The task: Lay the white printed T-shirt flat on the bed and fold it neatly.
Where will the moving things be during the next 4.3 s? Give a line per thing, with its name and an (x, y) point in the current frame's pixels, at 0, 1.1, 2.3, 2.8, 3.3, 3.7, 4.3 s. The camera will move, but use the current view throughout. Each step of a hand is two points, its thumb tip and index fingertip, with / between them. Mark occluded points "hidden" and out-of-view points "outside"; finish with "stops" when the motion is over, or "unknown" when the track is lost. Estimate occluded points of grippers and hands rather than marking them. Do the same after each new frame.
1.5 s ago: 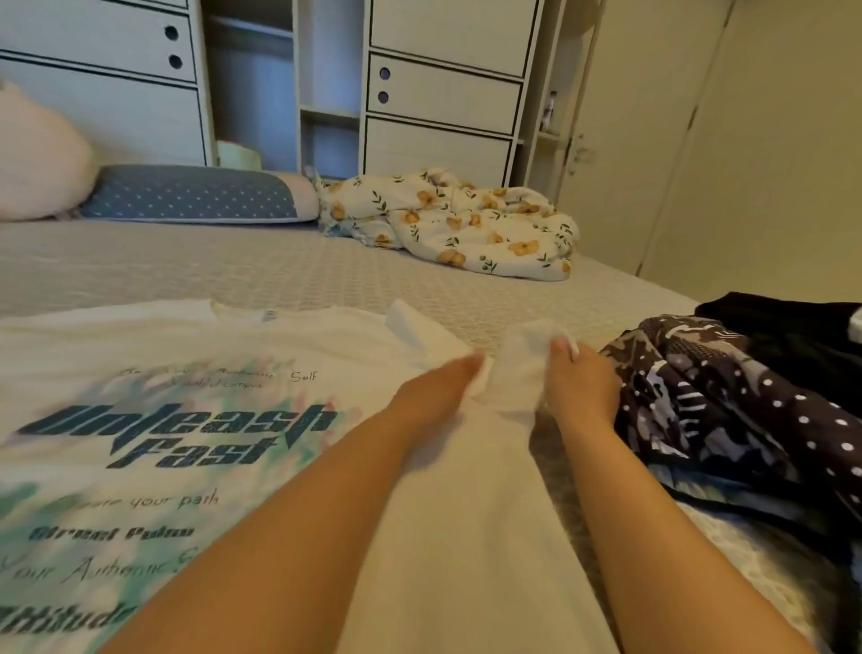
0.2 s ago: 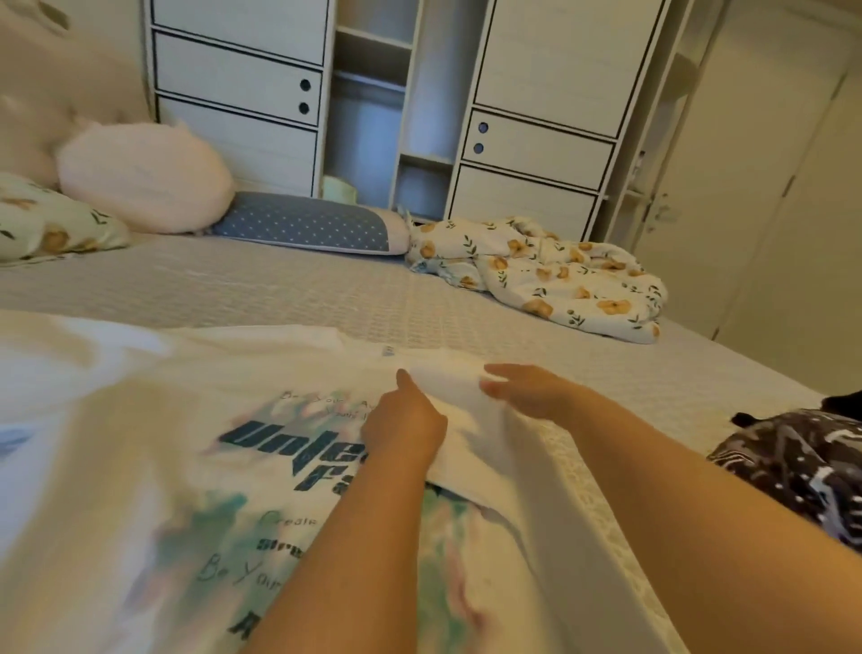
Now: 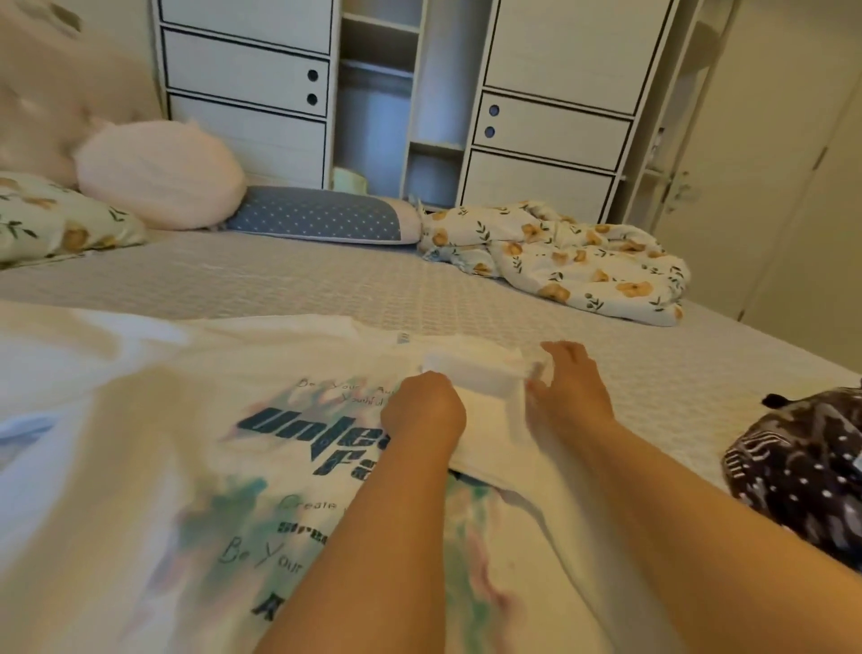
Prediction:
white printed T-shirt: (290, 519) (275, 535) (316, 557) outside hidden outside outside
left hand: (433, 401)/(437, 381) (408, 429)/(391, 383) (452, 500)/(433, 433) unknown
right hand: (533, 368)/(545, 346) (473, 399)/(462, 366) (574, 500)/(566, 486) unknown

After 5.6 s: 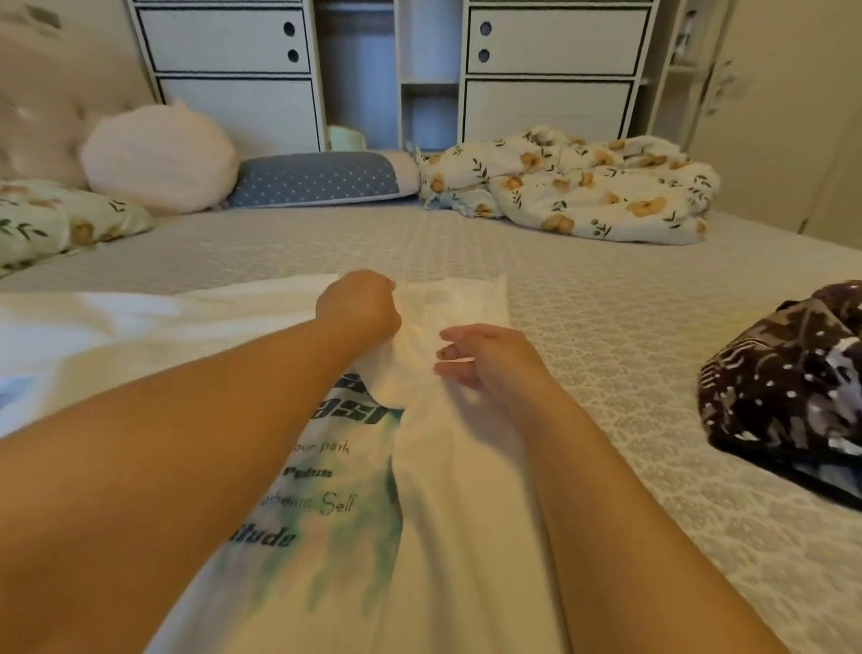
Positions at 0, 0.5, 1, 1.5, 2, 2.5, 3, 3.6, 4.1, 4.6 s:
white printed T-shirt: (323, 492) (345, 496) (284, 496) outside hidden outside hidden hidden outside (273, 504)
left hand: (380, 307)/(388, 290) (455, 323)/(463, 315) (444, 406)/(406, 358) outside unknown
right hand: (446, 348)/(429, 345) (517, 312)/(503, 291) (467, 387)/(476, 366) outside unknown

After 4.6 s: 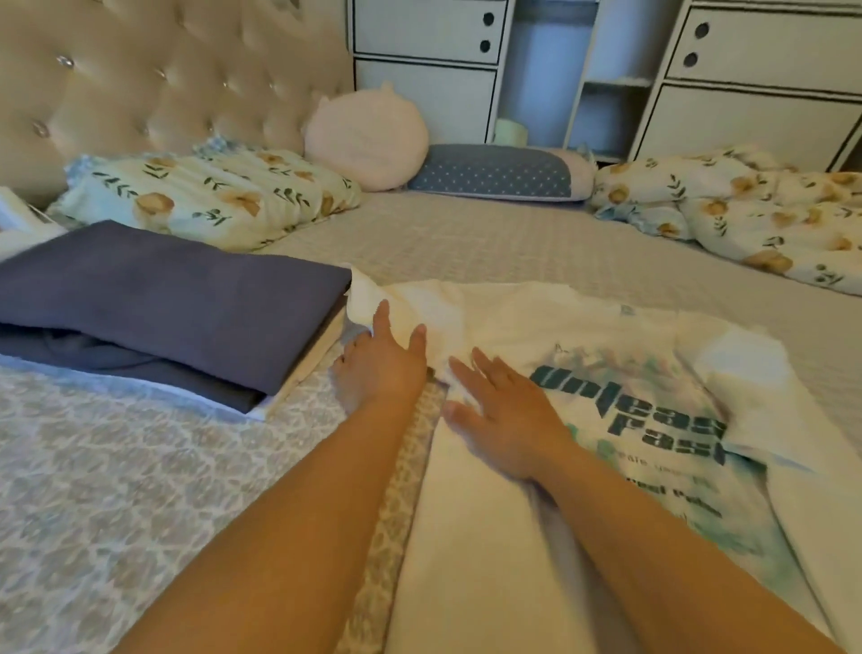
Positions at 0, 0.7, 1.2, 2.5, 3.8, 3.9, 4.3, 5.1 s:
white printed T-shirt: (620, 499) (631, 436) (591, 469) (599, 493) (624, 502) (621, 502) (641, 496) outside
left hand: (417, 324)/(380, 300) (544, 260)/(544, 270) (531, 308)/(529, 292) (543, 299)/(549, 296) (532, 322)/(554, 340) (495, 308)/(508, 314) (537, 378)/(525, 349) outside
right hand: (441, 398)/(446, 353) (660, 312)/(673, 306) (605, 344)/(586, 310) (638, 351)/(657, 295) (551, 308)/(553, 291) (554, 307)/(550, 291) (556, 383)/(562, 351) outside

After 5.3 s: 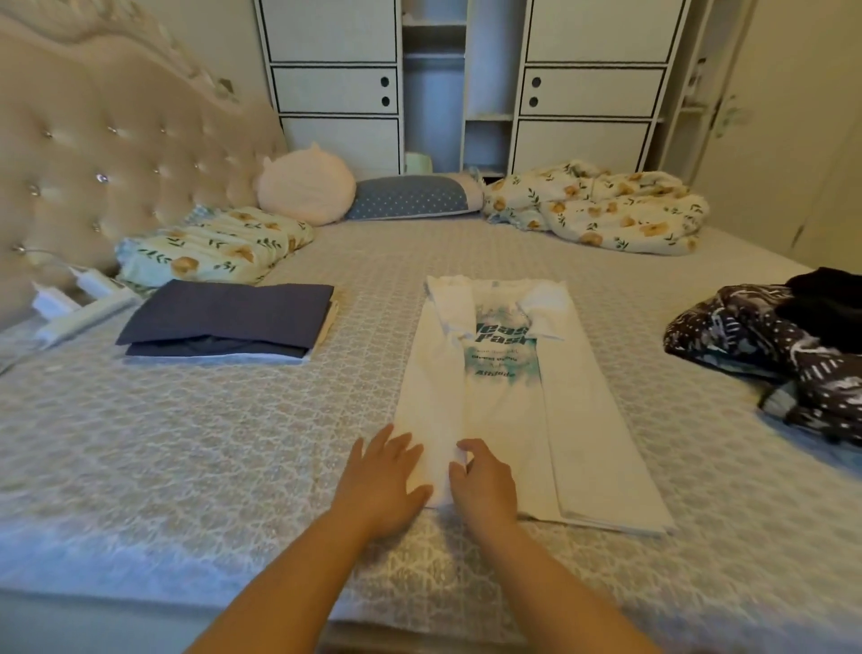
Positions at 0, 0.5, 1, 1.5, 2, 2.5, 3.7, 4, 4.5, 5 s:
white printed T-shirt: (509, 391) (510, 392) (514, 395) (546, 437) (536, 420) (538, 430) (536, 424) (539, 424) (543, 428) (541, 415)
left hand: (431, 481)/(420, 435) (461, 490)/(464, 451) (423, 472)/(442, 449) (450, 522)/(446, 527) (435, 404)/(420, 377) (427, 447)/(434, 423) (449, 446)/(436, 427) (489, 473)/(464, 429) (491, 495)/(468, 440) (415, 468)/(434, 457)
right hand: (456, 457)/(457, 439) (550, 505)/(560, 472) (597, 511)/(574, 472) (684, 537)/(695, 538) (640, 427)/(655, 417) (677, 468)/(676, 482) (635, 460)/(657, 431) (586, 486)/(592, 445) (644, 524)/(633, 472) (699, 499)/(672, 481)

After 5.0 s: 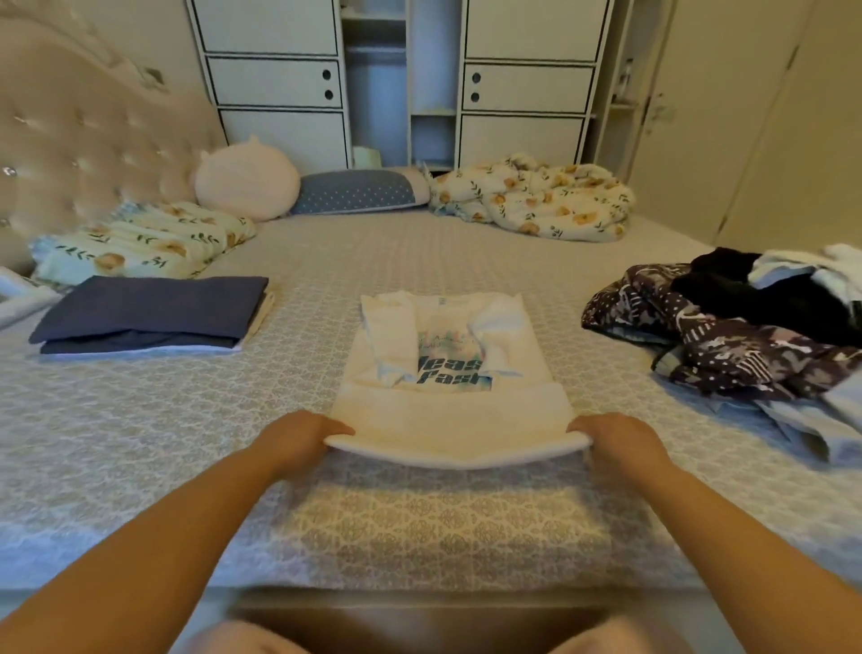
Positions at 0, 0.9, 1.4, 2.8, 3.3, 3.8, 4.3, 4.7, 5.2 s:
white printed T-shirt: (451, 384) (466, 398) (458, 395) (467, 403) (466, 397) (451, 392) (452, 385) (472, 402) (458, 406)
left hand: (332, 441)/(354, 430) (346, 356)/(350, 371) (350, 399)/(347, 382) (382, 362)/(366, 336) (396, 366)/(386, 345) (389, 457)/(377, 408) (343, 418)/(351, 426) (347, 362)/(342, 369) (350, 368)/(338, 369)
right hand: (586, 449)/(567, 436) (611, 389)/(608, 405) (569, 408)/(570, 413) (402, 349)/(407, 355) (411, 355)/(431, 336) (476, 454)/(479, 405) (565, 426)/(552, 428) (577, 361)/(579, 366) (551, 357)/(558, 365)

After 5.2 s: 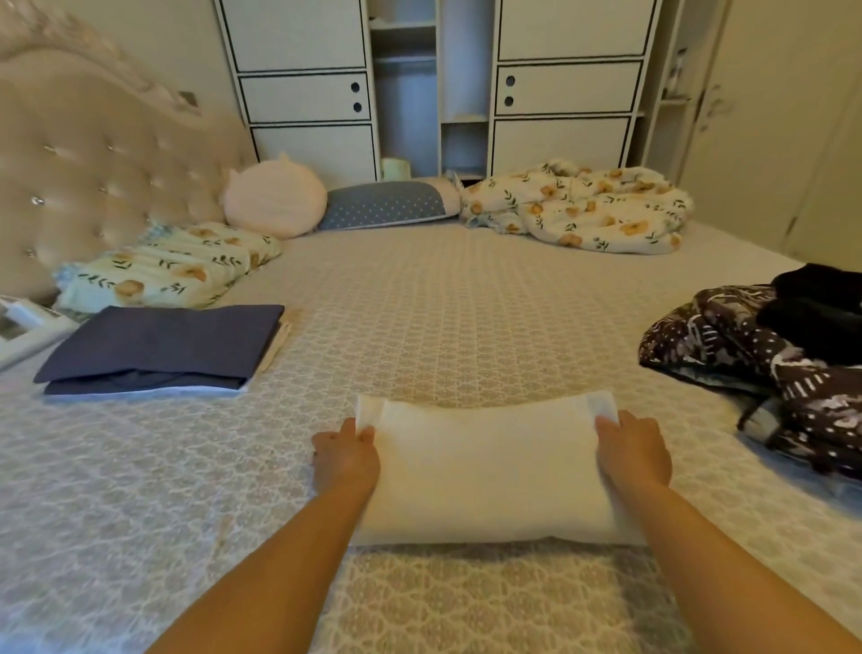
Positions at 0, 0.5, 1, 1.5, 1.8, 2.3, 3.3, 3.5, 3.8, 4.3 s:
white printed T-shirt: (492, 472) (480, 464) (484, 469) (438, 465) (327, 489) (246, 431) (167, 325) (170, 326) (164, 331) (144, 328)
left hand: (364, 423)/(352, 420) (364, 416)/(355, 416) (375, 436)/(331, 442) (305, 405)/(293, 416) (203, 461)/(181, 462) (144, 401)/(161, 375) (59, 326)/(86, 307) (79, 326)/(67, 315) (155, 324)/(154, 314) (243, 365)/(240, 340)
right hand: (607, 414)/(615, 421) (600, 414)/(608, 421) (603, 428)/(635, 432) (565, 418)/(566, 421) (477, 446)/(480, 447) (414, 384)/(426, 378) (275, 316)/(279, 316) (277, 328)/(284, 329) (208, 321)/(231, 309) (313, 375)/(324, 352)

